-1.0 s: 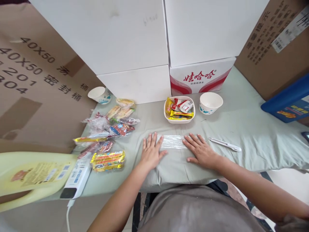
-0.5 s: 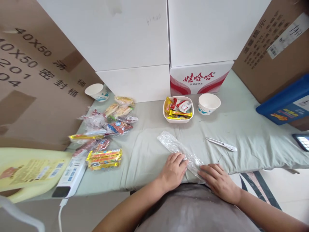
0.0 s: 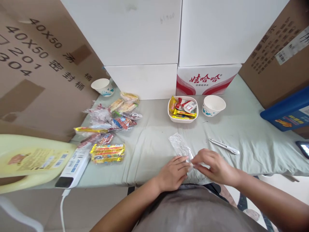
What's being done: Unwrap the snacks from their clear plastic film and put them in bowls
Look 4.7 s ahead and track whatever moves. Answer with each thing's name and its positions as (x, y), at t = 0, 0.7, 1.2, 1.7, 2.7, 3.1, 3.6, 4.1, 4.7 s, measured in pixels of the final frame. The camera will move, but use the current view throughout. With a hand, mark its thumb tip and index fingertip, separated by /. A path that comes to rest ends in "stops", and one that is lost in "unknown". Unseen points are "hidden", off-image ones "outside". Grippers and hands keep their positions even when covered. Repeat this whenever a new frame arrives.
clear plastic film wrapper: (182, 148) (178, 148) (179, 152) (182, 145) (183, 158) (182, 163) (180, 152) (180, 148) (177, 146)
left hand: (186, 176)/(193, 168) (184, 170)/(186, 169) (174, 150)/(176, 149) (174, 146)/(175, 145) (180, 156)/(184, 147) (179, 158)/(185, 149) (175, 154)/(180, 139) (177, 150)/(178, 148) (174, 149)/(174, 140)
right hand: (195, 163)/(191, 161) (172, 139)/(171, 136) (171, 141)/(171, 136) (183, 132)/(183, 129) (186, 178)/(181, 169) (187, 173)/(183, 171) (182, 147)/(180, 145) (183, 140)/(184, 140) (181, 153)/(177, 149)

